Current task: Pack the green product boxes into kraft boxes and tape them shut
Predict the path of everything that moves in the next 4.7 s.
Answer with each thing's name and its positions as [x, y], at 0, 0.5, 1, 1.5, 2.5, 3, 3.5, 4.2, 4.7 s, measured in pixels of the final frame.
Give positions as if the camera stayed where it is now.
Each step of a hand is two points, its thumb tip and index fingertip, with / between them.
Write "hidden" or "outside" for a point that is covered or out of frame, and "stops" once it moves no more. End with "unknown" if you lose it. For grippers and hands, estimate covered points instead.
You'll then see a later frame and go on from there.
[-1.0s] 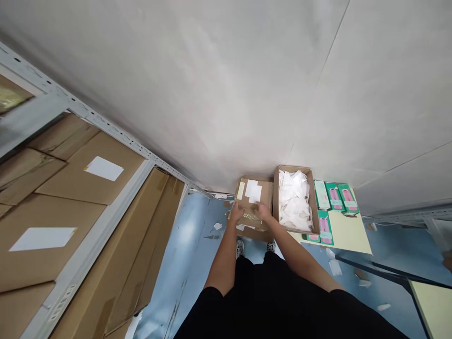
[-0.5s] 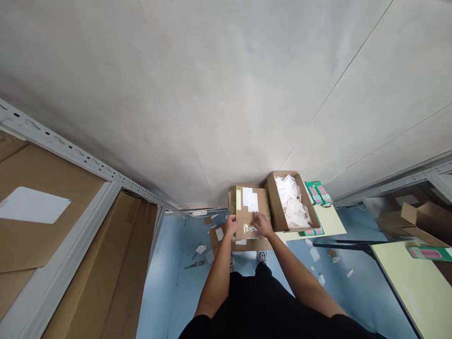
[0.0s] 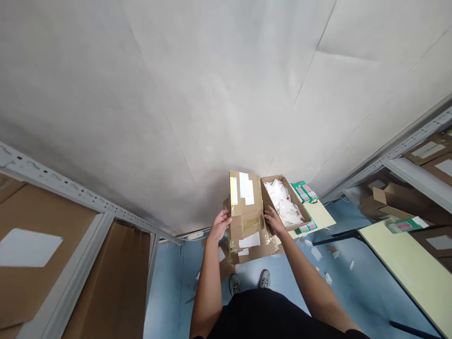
small kraft box with white labels: [247, 212] [288, 205] [397, 239] outside outside [450, 258] outside [445, 254] [449, 258]
left hand: [232, 219]/[230, 214] [265, 210]/[261, 199] [373, 231]/[362, 223] [437, 249]/[428, 242] outside outside/[432, 243] [451, 234]/[434, 225] [434, 234]/[425, 228] [442, 243]/[439, 237]
right hand: [264, 215]/[266, 205] [312, 220]/[312, 210] [424, 271]/[424, 260] outside outside outside outside outside outside

